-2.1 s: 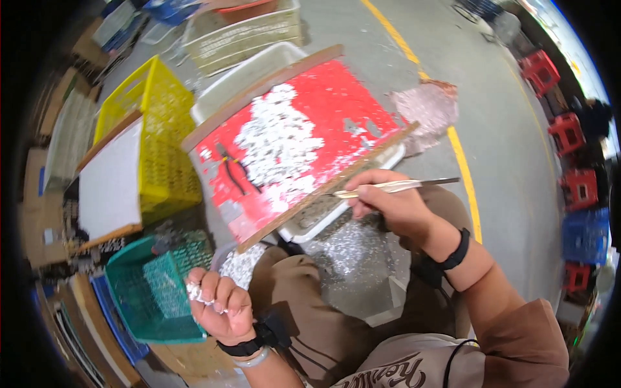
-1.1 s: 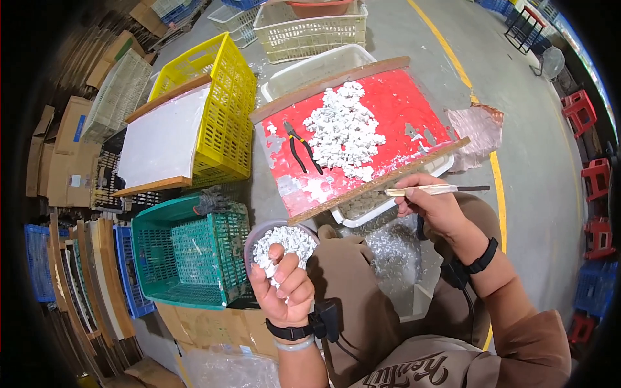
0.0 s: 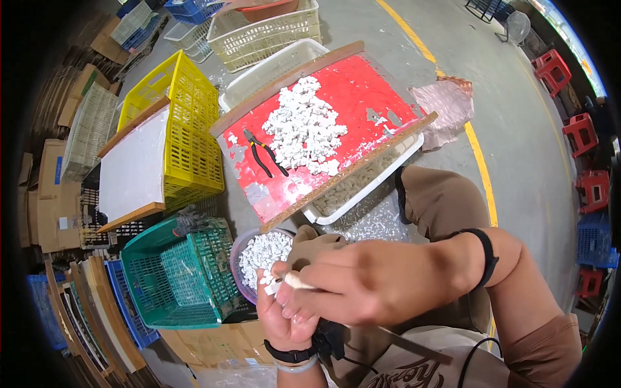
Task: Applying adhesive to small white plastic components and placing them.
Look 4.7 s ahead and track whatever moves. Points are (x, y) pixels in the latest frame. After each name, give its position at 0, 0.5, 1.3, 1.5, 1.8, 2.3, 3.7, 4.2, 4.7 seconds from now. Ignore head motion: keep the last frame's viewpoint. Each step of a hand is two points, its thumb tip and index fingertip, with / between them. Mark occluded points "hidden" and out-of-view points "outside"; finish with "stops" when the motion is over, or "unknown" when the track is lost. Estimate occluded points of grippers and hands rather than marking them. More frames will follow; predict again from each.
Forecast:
thin metal blade tool with taped handle: (359, 315) (406, 254) (399, 184) (392, 186) (388, 176) (344, 154) (370, 172) (392, 172) (425, 155)
handful of small white plastic pieces: (270, 283) (247, 294) hidden hidden hidden hidden hidden hidden hidden
left hand: (255, 272)/(272, 272) (229, 282)/(239, 281) (276, 275)/(282, 271) (266, 288)/(270, 285) (219, 274)/(222, 270) (295, 199)/(302, 196) (346, 184)/(347, 177) (345, 184)/(345, 173) (335, 184)/(346, 175)
right hand: (336, 301)/(296, 300) (360, 251)/(341, 239) (378, 192)/(368, 187) (370, 194)/(361, 189) (392, 155)/(382, 178) (341, 160)/(344, 161) (364, 178)/(364, 177) (388, 184)/(390, 188) (404, 156)/(392, 163)

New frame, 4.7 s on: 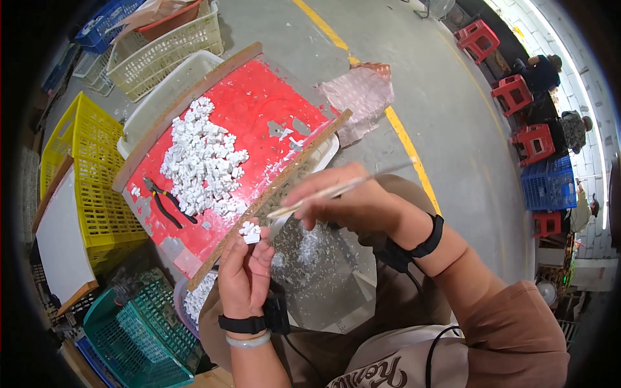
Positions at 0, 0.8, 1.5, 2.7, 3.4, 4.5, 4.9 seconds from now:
thin metal blade tool with taped handle: (335, 190) (337, 188) (337, 187) (292, 219) (230, 205) (270, 195) (275, 195)
small white plastic piece: (250, 232) (254, 235) (253, 237) (251, 245) (233, 260) hidden hidden
left hand: (239, 238)/(250, 221) (243, 240)/(254, 226) (242, 241)/(252, 227) (241, 246)/(250, 236) (215, 253)/(227, 239) (248, 231)/(249, 226) (246, 228)/(249, 222)
right hand: (307, 201)/(295, 209) (301, 217)/(291, 219) (301, 206)/(291, 214) (299, 235)/(302, 231) (244, 206)/(243, 201) (260, 219)/(259, 219) (260, 216)/(260, 218)

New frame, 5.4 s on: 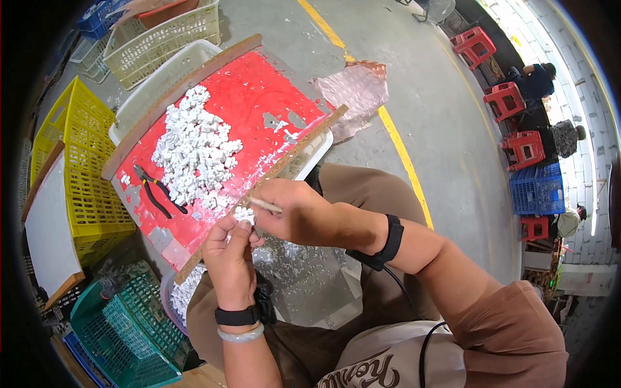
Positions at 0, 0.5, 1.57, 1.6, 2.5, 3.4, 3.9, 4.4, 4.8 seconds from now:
thin metal blade tool with taped handle: (271, 207) (281, 185) (266, 197) (265, 196) (259, 200) (256, 206) (257, 194) (255, 197) (254, 190)
left hand: (243, 223)/(241, 217) (250, 225)/(243, 216) (230, 220)/(240, 222) (229, 220)/(239, 222) (228, 220)/(237, 221) (238, 229)/(245, 234) (228, 224)/(228, 213) (226, 220)/(234, 224) (238, 224)/(236, 230)
right hand: (257, 212)/(261, 207) (271, 216)/(273, 214) (254, 230)/(258, 222) (254, 229)/(258, 221) (252, 228)/(256, 217) (253, 213)/(254, 201) (250, 214)/(256, 209) (251, 220)/(252, 213) (248, 210)/(252, 204)

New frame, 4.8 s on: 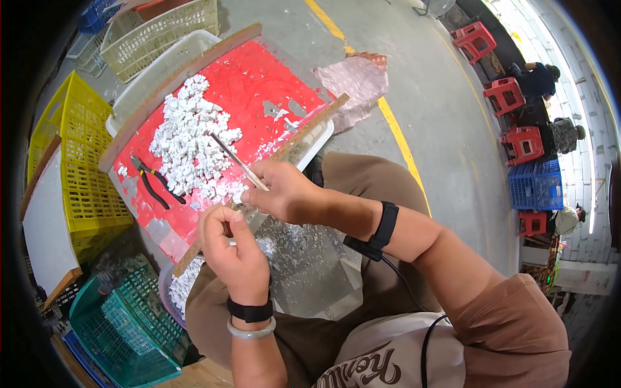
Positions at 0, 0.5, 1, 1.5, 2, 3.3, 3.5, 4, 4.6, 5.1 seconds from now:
thin metal blade tool with taped handle: (254, 178) (255, 185) (304, 165) (325, 186) (321, 211) (318, 217) (320, 219) (306, 185) (314, 183) (325, 196)
small white plastic piece: (239, 195) (241, 202) (232, 206) (234, 208) (233, 211) (231, 212) (231, 212) (236, 215) (232, 212) (231, 209)
left hand: (239, 212)/(236, 218) (226, 214)/(233, 209) (222, 210)/(232, 208) (222, 212)/(233, 210) (221, 216)/(230, 213) (221, 218)/(229, 212) (220, 217)/(229, 210) (226, 218)/(232, 214) (221, 218)/(230, 212) (220, 217)/(229, 209)
right hand: (248, 198)/(252, 191) (248, 206)/(247, 202) (285, 137)/(274, 168) (285, 209)/(269, 200) (276, 220)/(265, 218) (278, 224)/(266, 215) (278, 225)/(263, 213) (277, 203)/(264, 206) (276, 202)/(263, 200) (283, 211)/(271, 203)

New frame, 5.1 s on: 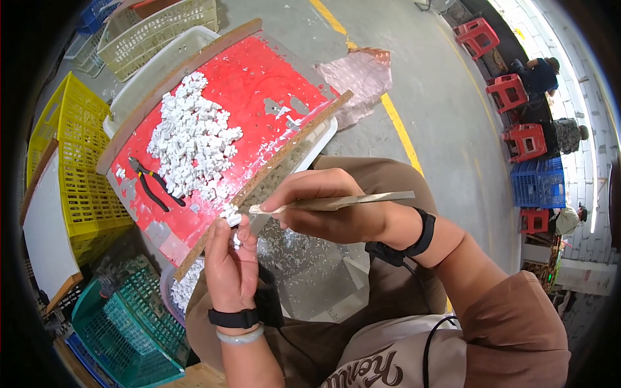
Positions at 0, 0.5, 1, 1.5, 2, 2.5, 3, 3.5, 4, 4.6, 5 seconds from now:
thin metal blade tool with taped handle: (330, 203) (331, 198) (323, 233) (347, 254) (219, 180) (210, 170) (252, 178) (270, 178) (268, 174) (263, 174) (261, 180)
small white plastic piece: (231, 214) (228, 212) (237, 213) (241, 210) (244, 246) hidden hidden hidden hidden hidden hidden
small white plastic piece: hidden hidden hidden hidden hidden (209, 194) (238, 206) (249, 200) (248, 200) (247, 195) (246, 201)
left hand: (220, 222)/(229, 214) (223, 224)/(224, 216) (232, 227)/(228, 214) (237, 221)/(233, 213) (234, 232)/(238, 216) (205, 235)/(206, 230) (238, 219)/(238, 214) (220, 218)/(230, 209) (238, 211)/(241, 209) (249, 217)/(255, 222) (237, 217)/(245, 204)
right hand: (285, 219)/(273, 210) (287, 215)/(273, 205) (280, 224)/(266, 218) (292, 238)/(305, 235) (221, 192)/(228, 189) (214, 188)/(223, 202) (249, 197)/(244, 201) (262, 201)/(250, 198) (259, 201)/(260, 202) (258, 196)/(259, 188) (257, 202)/(259, 202)

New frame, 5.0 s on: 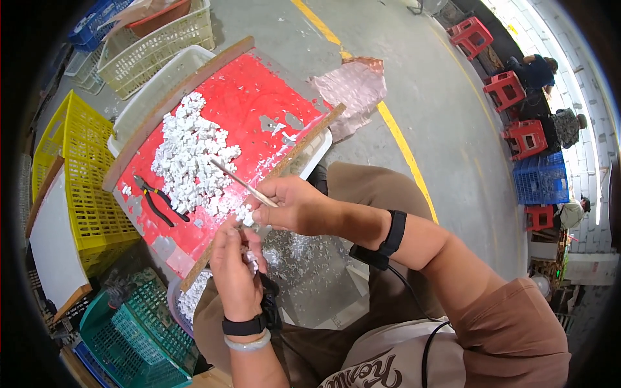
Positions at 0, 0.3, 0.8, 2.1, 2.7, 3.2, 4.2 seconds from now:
thin metal blade tool with taped handle: (258, 195) (264, 194) (309, 176) (327, 204) (225, 196) (225, 194) (259, 201)
small white plastic piece: (245, 215) (243, 222) (244, 229) (248, 225) (248, 259) hidden hidden
small white plastic piece: hidden hidden hidden hidden hidden (219, 221) (244, 223)
left hand: (238, 230)/(245, 217) (226, 225)/(246, 213) (224, 225)/(246, 220) (234, 228)/(249, 222) (237, 239)/(244, 231) (213, 241)/(221, 235) (231, 226)/(245, 232)
right hand: (255, 216)/(257, 216) (254, 225)/(255, 221) (295, 162)/(288, 203) (286, 221)/(278, 223) (226, 202)/(231, 197) (225, 223)/(226, 214) (256, 214)/(259, 211)

